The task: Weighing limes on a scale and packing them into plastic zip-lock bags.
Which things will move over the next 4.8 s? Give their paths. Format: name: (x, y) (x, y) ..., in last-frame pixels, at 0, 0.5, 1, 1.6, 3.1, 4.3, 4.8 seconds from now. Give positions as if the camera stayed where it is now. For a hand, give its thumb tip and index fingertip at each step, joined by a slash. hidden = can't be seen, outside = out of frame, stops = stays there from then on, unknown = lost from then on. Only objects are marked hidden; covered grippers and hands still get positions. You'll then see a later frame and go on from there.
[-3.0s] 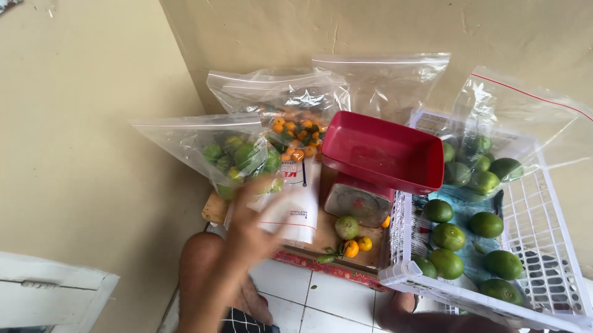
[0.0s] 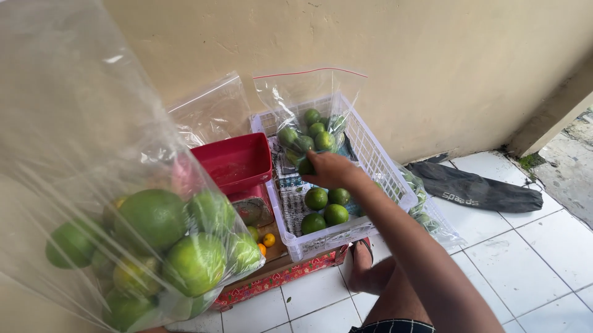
clear zip-lock bag of green and yellowish limes: hidden hidden hidden (338, 129) (304, 148) stops
green lime: (307, 166) (340, 192) (335, 195) (332, 195) (334, 203) stops
right hand: (303, 183)/(314, 168) (336, 204)/(335, 192) (329, 201)/(332, 189) (330, 200)/(332, 187) (332, 209)/(337, 194) (338, 204)/(341, 191) (333, 204)/(344, 198)

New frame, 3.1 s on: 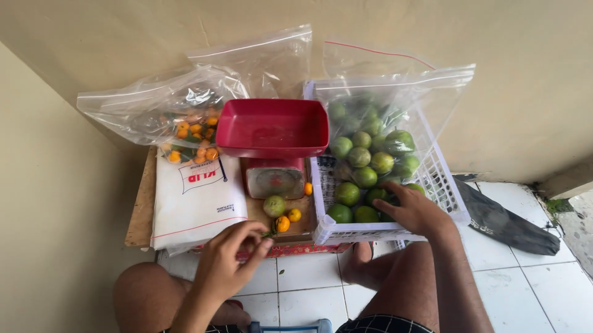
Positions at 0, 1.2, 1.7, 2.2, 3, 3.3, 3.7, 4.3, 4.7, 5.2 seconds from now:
bright green lime: (347, 193) (347, 193) hidden hidden (363, 167) (345, 148) (311, 120) (263, 117) stops
green lime: (378, 197) (380, 199) (377, 199) (377, 199) (389, 177) (385, 179) (388, 182) (390, 175) (367, 147) (275, 121)
left hand: (269, 242)/(265, 231) (233, 245)/(226, 224) (359, 203)/(352, 182) (354, 202)/(350, 187) (371, 186)/(364, 152) (352, 166)/(340, 126) (311, 127)/(304, 108) (268, 161)/(258, 143) (270, 165)/(259, 144) (265, 161)/(258, 142)
right hand: (377, 203)/(382, 187) (386, 199)/(390, 186) (379, 199)/(389, 194) (378, 203)/(387, 191) (379, 195)/(390, 166) (377, 193)/(386, 164) (376, 191)/(384, 165) (376, 184)/(400, 158) (362, 158)/(388, 133) (284, 124)/(284, 108)

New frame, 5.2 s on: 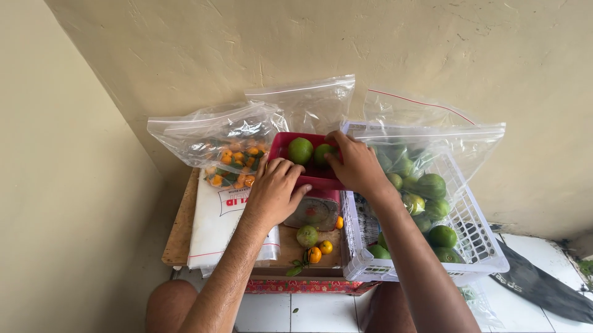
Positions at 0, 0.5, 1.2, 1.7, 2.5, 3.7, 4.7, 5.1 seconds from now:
green lime: (324, 154) (353, 154) stops
green lime: (394, 240) (394, 240) (398, 242) (396, 238) (310, 148) (294, 148) stops
dark green lime: (378, 253) (378, 253) (378, 253) (378, 253) (378, 253) (378, 253) (395, 248) (402, 246)
left hand: (307, 190)/(301, 172) (385, 214)/(389, 202) (392, 254)/(393, 230) (390, 249)/(387, 222) (306, 165)/(309, 130) (292, 154)/(291, 136) (377, 263)/(375, 255) (404, 257)/(398, 237)
right hand: (329, 158)/(330, 144) (443, 220)/(444, 207) (435, 250)/(450, 237) (435, 240)/(450, 227) (426, 241)/(447, 227) stops

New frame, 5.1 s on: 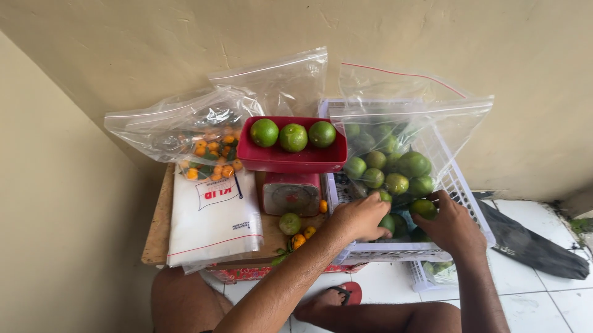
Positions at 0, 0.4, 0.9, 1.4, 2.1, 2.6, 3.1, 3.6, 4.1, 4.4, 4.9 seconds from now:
dark green lime: (385, 225) (351, 183) (259, 152) (267, 154) stops
yellow-green lime: (423, 209) (422, 212) (420, 210) (426, 204) (330, 151) (315, 158) stops
green lime: (420, 235) (420, 235) (420, 235) (420, 235) (420, 235) (420, 235) (420, 235) (421, 226) (426, 207) (329, 161) (292, 146)
left hand: (387, 236)/(381, 215) (353, 199)/(355, 163) (264, 160)/(258, 140) (227, 200)/(226, 199) (224, 204)/(225, 210) (222, 204)/(223, 205) (226, 205)/(226, 206) (225, 204)/(225, 206) (227, 209)/(226, 214) (224, 206)/(224, 211) (222, 203)/(223, 208)
right hand: (412, 218)/(432, 203) (413, 221)/(432, 202) (410, 219)/(429, 204) (416, 210)/(441, 196) (328, 164)/(333, 136) (356, 185)/(355, 165) (424, 216)/(433, 210) (410, 239)/(420, 222) (408, 207)/(431, 190) (322, 175)/(335, 138) (288, 158)/(285, 128)

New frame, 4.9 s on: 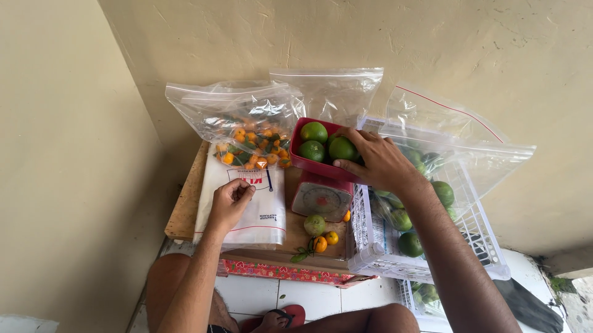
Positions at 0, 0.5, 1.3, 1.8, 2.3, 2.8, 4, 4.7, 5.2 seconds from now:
dark green lime: (410, 244) (410, 244) (410, 247) (408, 246) (417, 227) (390, 130) (360, 139) stops
left hand: (252, 190)/(252, 195) (253, 189)/(252, 195) (254, 193)/(252, 200) (252, 192)/(251, 198) (254, 191)/(251, 197) (252, 191)/(251, 197) (262, 207)/(260, 199) (260, 243)/(265, 223) (256, 242)/(258, 239)
right hand: (337, 159)/(339, 131) (373, 182)/(373, 160) (410, 244)/(421, 236) (403, 252)/(415, 239) (413, 234)/(426, 217) (383, 146)/(399, 115) (371, 211)/(369, 206) (377, 208)/(372, 204) (378, 208)/(373, 203)

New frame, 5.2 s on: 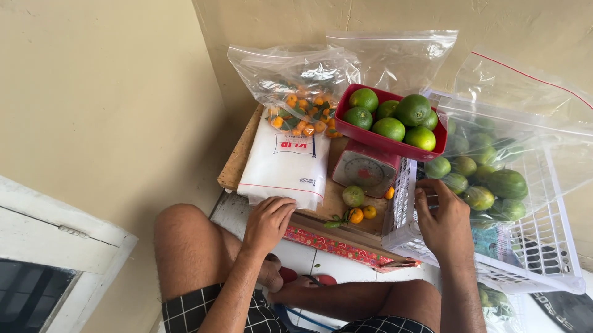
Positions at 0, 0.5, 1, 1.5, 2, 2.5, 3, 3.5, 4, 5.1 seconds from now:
clear zip-lock bag of green and yellowish limes: (486, 166) (486, 166) (496, 176) (490, 176) (507, 195) (512, 183) (505, 177) (491, 193) stops
dark green lime: (413, 110) (413, 110) (413, 110) (413, 110) (413, 110) (413, 110) (413, 110) (413, 110) (413, 110) (517, 178)
left hand: (291, 209)/(294, 207) (304, 212)/(303, 201) (316, 213)/(315, 211) (488, 209)/(502, 203) (511, 179)/(506, 180) (497, 190)/(510, 190) (513, 214)/(515, 219) (403, 204)/(401, 190) (301, 181)/(298, 170) (304, 186)/(304, 176)
right hand: (423, 191)/(418, 186) (434, 198)/(436, 184) (533, 130)/(527, 120) (517, 178)/(521, 166) (515, 185)/(521, 175) (558, 149)/(557, 133) (583, 183)/(573, 135) outside (460, 129)/(458, 103) (513, 184)/(506, 177)

